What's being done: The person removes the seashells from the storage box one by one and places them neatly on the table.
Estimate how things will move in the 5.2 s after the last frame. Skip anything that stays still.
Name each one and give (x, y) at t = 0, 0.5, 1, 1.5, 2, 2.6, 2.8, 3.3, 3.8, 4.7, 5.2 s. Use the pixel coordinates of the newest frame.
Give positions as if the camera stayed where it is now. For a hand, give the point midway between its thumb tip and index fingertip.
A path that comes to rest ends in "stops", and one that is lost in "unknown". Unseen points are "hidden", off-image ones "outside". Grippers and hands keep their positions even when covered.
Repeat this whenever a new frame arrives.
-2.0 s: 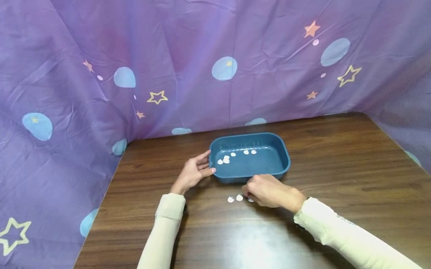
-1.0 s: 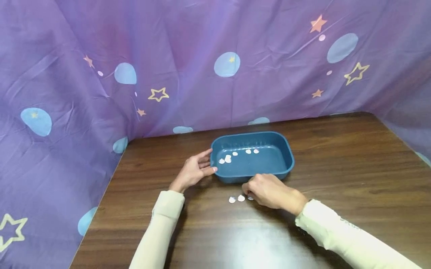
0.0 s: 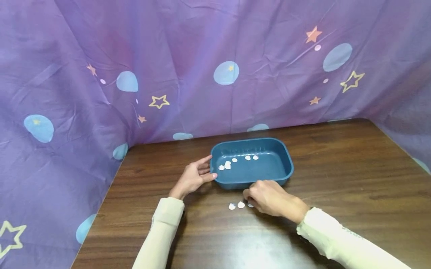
right hand: (258, 201) (254, 201) (253, 192) (252, 182) (254, 173) (258, 166) (258, 164) (260, 160) (258, 155) (251, 155) (252, 157)

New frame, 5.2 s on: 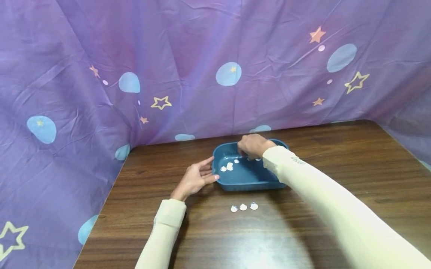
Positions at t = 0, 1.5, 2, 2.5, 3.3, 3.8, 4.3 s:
small white seashell: (249, 158) (248, 161) (242, 161) (242, 161) (248, 173) (253, 178) (257, 187)
right hand: (254, 159) (252, 161) (251, 159) (248, 161) (254, 173) (258, 178) (260, 188)

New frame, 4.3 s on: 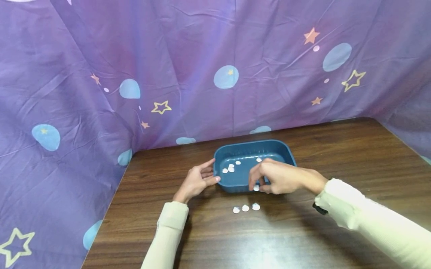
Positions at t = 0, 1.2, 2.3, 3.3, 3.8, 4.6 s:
small white seashell: (257, 188) (265, 204) stops
right hand: (260, 188) (270, 205) (271, 206) (270, 206) (267, 200) (261, 179)

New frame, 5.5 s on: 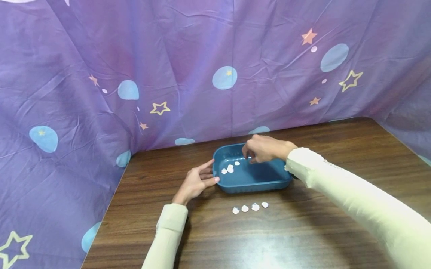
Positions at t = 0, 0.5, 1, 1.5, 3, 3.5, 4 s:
right hand: (255, 161) (263, 157) (258, 157) (263, 155) (260, 155) (256, 158) (260, 166)

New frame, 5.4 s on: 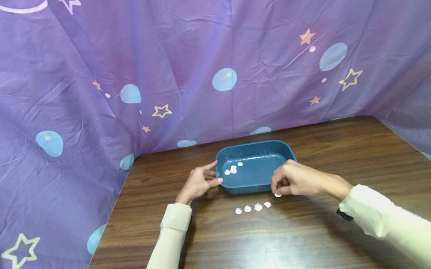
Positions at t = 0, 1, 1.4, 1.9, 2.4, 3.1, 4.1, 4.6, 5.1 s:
small white seashell: (278, 194) (278, 205) stops
right hand: (280, 193) (284, 203) (284, 201) (285, 201) (284, 200) (279, 187) (272, 167) (260, 167) (251, 163)

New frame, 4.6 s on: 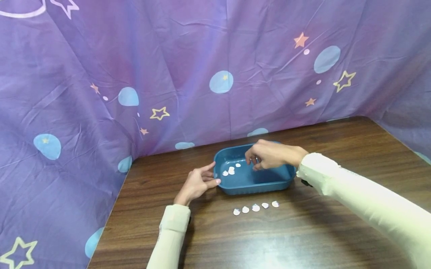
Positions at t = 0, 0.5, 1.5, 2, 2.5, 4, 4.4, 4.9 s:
right hand: (257, 168) (248, 164) (237, 169) (238, 171) (239, 173) (238, 170) (239, 167) (239, 172)

